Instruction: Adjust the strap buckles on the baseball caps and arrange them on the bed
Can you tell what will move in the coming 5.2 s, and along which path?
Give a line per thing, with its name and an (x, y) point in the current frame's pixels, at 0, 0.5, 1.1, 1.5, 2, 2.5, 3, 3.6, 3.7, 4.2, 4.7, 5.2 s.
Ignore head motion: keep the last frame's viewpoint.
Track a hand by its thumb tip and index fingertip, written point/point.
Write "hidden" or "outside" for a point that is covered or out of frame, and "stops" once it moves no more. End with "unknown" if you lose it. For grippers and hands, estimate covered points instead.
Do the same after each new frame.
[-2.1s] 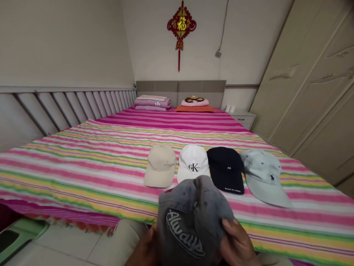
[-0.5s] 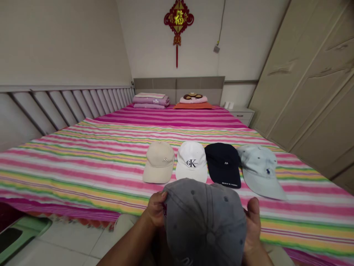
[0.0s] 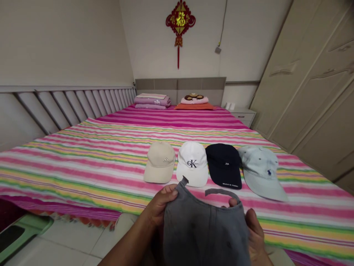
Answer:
gray Always baseball cap: (205, 233) (200, 240) (199, 246) (197, 247) (197, 246) (195, 249) (194, 250) (191, 247) (191, 247) (194, 251) (196, 252) (196, 254)
left hand: (177, 193)/(184, 193) (184, 196)/(185, 196) (188, 199)/(189, 199) (191, 202)/(191, 199) (191, 201)/(189, 197) (192, 205)/(190, 200) (192, 209)/(188, 202) (194, 215)/(195, 209) (194, 216)/(197, 210) (194, 218)/(199, 212) (196, 218)/(198, 216) (195, 216)/(196, 214)
right hand: (244, 206)/(227, 205) (231, 201)/(223, 199) (215, 192)/(212, 199) (199, 195)/(202, 204) (198, 200)/(199, 207) (196, 199)/(196, 207) (196, 204)/(195, 200) (196, 204)/(197, 206) (198, 203)/(198, 204) (202, 195)/(203, 199) (198, 201)/(200, 204) (196, 207)/(201, 207)

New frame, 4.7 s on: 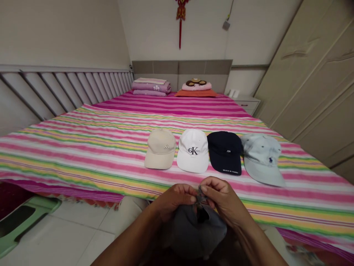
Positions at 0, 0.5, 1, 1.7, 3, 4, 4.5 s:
left hand: (197, 201)/(199, 200) (196, 199)/(197, 198) (196, 199)/(195, 197) (193, 193)/(191, 193) (184, 183)/(194, 188) (188, 187)/(194, 196) (184, 191)/(188, 194)
right hand: (200, 186)/(201, 188) (198, 191)/(203, 191) (199, 194)/(201, 191) (196, 199)/(190, 190) (198, 193)/(202, 204) (199, 186)/(202, 198) (199, 188)/(199, 201)

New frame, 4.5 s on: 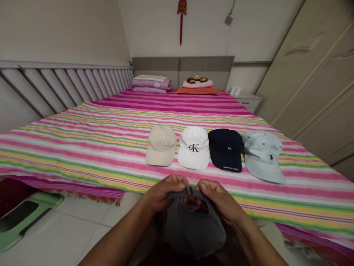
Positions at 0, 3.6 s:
gray Always baseball cap: (195, 225) (193, 188)
left hand: (185, 186)/(189, 190) (170, 154)/(189, 150)
right hand: (200, 183)/(200, 196) (205, 174)/(198, 173)

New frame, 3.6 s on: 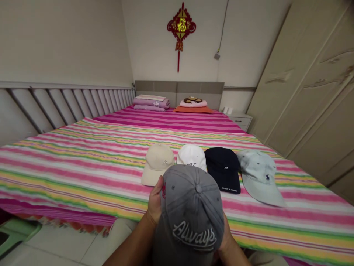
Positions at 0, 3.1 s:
right hand: (203, 197)/(196, 197) (215, 203)/(214, 195)

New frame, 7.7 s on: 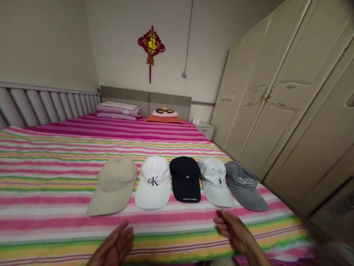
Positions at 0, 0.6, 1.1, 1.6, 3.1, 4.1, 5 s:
right hand: (218, 209)/(219, 213) (190, 200)/(193, 201) (177, 207)/(179, 213) (163, 193)/(165, 193) (193, 201)/(194, 206) (185, 197)/(191, 202) (214, 199)/(218, 199)

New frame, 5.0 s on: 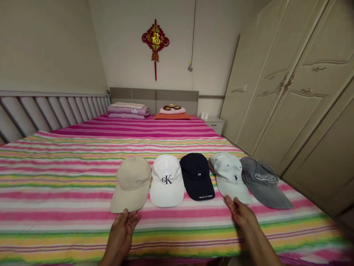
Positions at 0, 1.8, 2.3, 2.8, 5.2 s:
gray Always baseball cap: (263, 183) hidden (253, 183) stops
beige baseball cap: (132, 184) (132, 184) (132, 184) (132, 184) (162, 245)
left hand: (129, 211)/(129, 212) (130, 210)/(129, 212) (132, 210)/(130, 214) (131, 239)/(126, 241) outside/(134, 248)

